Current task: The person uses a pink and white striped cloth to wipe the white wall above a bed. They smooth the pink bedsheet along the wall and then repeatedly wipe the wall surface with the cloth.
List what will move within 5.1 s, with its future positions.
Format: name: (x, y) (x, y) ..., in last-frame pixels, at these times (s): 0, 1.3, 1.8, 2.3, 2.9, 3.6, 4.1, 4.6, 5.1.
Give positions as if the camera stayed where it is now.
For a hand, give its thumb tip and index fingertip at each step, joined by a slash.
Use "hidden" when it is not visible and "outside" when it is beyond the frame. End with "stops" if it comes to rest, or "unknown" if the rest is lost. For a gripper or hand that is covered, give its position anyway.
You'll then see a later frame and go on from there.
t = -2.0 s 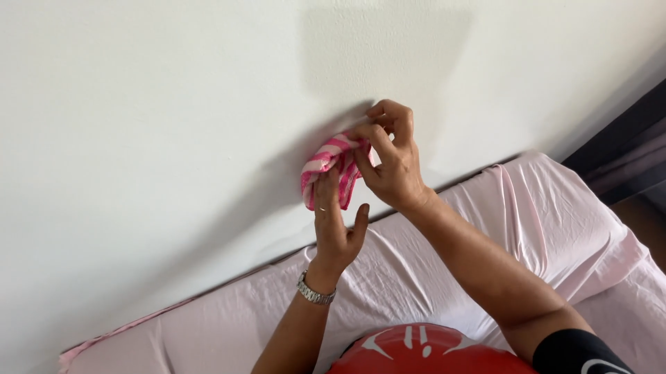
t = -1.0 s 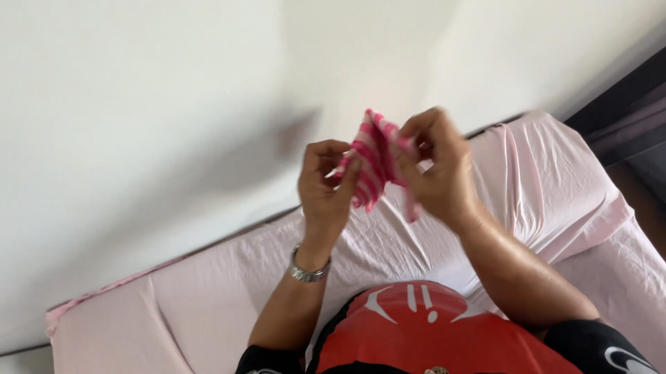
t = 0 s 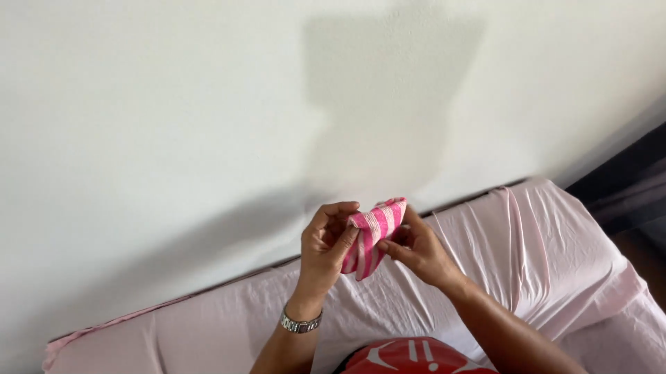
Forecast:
pink and white striped cloth: (373, 233) (236, 175) (312, 188) (175, 163) (147, 256) (214, 248) (302, 172) (188, 232) (338, 173)
left hand: (360, 227)/(356, 205) (287, 193)/(252, 174) (329, 201)/(334, 189) (227, 183)/(203, 161) (176, 252)/(146, 259) (238, 247)/(211, 246) (326, 191)/(323, 176) (211, 241)/(192, 233) (344, 191)/(358, 179)
right hand: (378, 246)/(383, 218) (442, 176)/(456, 137) (379, 184)/(386, 145) (383, 188)/(389, 149) (383, 184)/(389, 146) (383, 186)/(388, 148) (389, 189)/(391, 152) stops

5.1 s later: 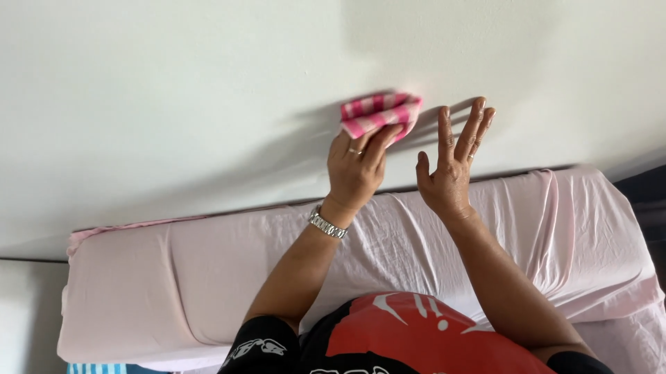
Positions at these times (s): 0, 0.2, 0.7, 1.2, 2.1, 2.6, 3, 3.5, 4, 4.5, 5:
pink and white striped cloth: (381, 114) (309, 141) (338, 78) (206, 164) (187, 146) (395, 130) (389, 136) (442, 98) (462, 130) (407, 121) (550, 47)
left hand: (382, 136)/(402, 124) (325, 151)/(333, 140) (355, 119)/(365, 96) (229, 166)/(208, 167) (217, 150)/(192, 151) (402, 153)/(411, 138) (399, 162)/(402, 135) (354, 165)/(361, 145) (373, 139)/(321, 101) (373, 146)/(317, 105) (375, 148)/(319, 104)
right hand: (424, 147)/(444, 107) (423, 149)/(441, 107) (426, 148)/(444, 108) (421, 147)/(441, 108) (422, 148)/(439, 109) (438, 157)/(446, 116) (445, 152)/(454, 120) (405, 135)/(419, 107) (444, 145)/(458, 126) (378, 143)/(385, 125) (534, 67)/(583, 37)

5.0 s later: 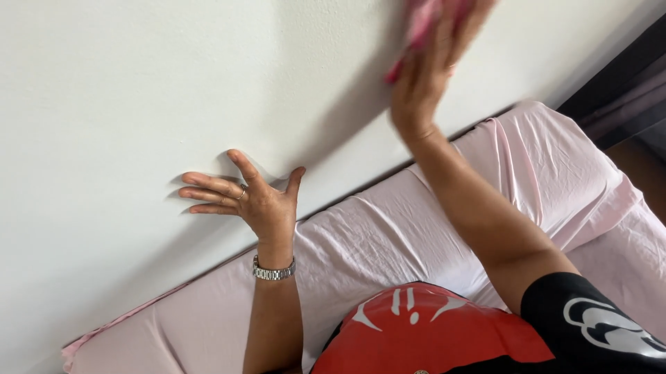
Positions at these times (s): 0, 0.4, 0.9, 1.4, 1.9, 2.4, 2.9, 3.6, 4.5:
pink and white striped cloth: (425, 23) (396, 116) (377, 20) (456, 73) (332, 125) (513, 29) (454, 107) (389, 129) (398, 124)
right hand: (420, 44)/(447, 5) (390, 123)/(398, 111) (367, 49)/(378, 20) (436, 87)/(465, 60) (323, 153)/(311, 138) (488, 71)/(534, 12) (444, 128)/(465, 94) (383, 152)/(373, 135) (384, 148)/(380, 127)

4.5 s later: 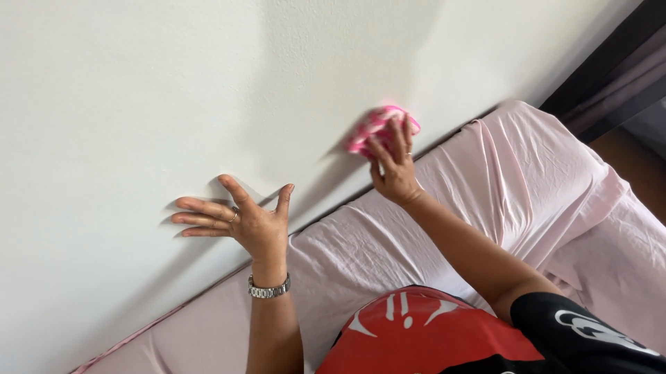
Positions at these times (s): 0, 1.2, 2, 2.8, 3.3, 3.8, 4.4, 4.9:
pink and white striped cloth: (382, 130) (484, 62) (451, 105) (459, 112) (376, 91) (430, 67) (426, 74) (399, 124)
left hand: (295, 179)/(220, 175) (293, 188)/(224, 176) (294, 178)/(223, 175) (328, 169)/(297, 146) (324, 170)/(295, 151) (327, 167)/(296, 147) (323, 167)/(299, 150) (322, 170)/(304, 149)
right hand: (371, 154)/(364, 135) (495, 53)/(525, 33) (446, 105)/(471, 90) (474, 100)/(477, 96) (358, 121)/(350, 112) (406, 97)/(429, 61) (405, 105)/(436, 71) (382, 150)/(400, 120)

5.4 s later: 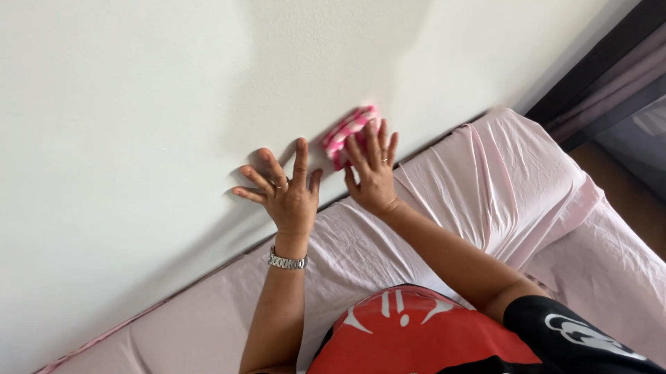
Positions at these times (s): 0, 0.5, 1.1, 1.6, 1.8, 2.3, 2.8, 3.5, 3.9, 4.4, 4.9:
pink and white striped cloth: (351, 135) (328, 137) (340, 92) (403, 77) (315, 115) (394, 84) (364, 137) (347, 150) (375, 102) (362, 121) (238, 173)
left hand: (323, 163)/(304, 141) (320, 170)/(303, 150) (291, 175)/(242, 163) (300, 181)/(248, 165) (299, 175)/(248, 166) (294, 185)/(255, 161) (290, 185)/(254, 160) (293, 186)/(257, 162) (296, 186)/(261, 168) (234, 212)/(206, 212) (181, 229)/(137, 220)
right hand: (344, 163)/(345, 135) (327, 166)/(315, 142) (305, 148)/(325, 103) (379, 107)/(399, 81) (315, 146)/(303, 127) (374, 118)/(393, 83) (362, 163)/(357, 140) (347, 173)/(334, 157) (348, 132)/(377, 100) (349, 146)/(367, 125) (250, 190)/(223, 191)

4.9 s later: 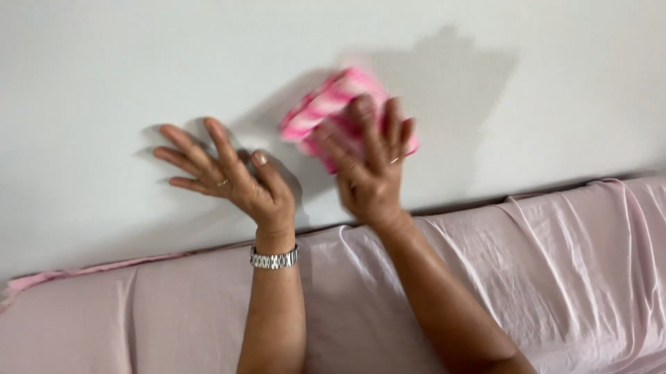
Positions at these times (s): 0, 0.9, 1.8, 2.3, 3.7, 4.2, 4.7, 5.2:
pink and white striped cloth: (343, 116) (468, 87) (514, 72) (384, 118) outside outside (579, 86) outside
left hand: (251, 156)/(206, 121) (317, 164)/(289, 128) (308, 162)/(292, 125) (320, 159)/(299, 126) outside outside outside outside
right hand: (345, 147)/(318, 131) (443, 127)/(460, 89) (474, 103)/(503, 70) (374, 150)/(402, 123) outside outside (565, 130)/(587, 85) outside

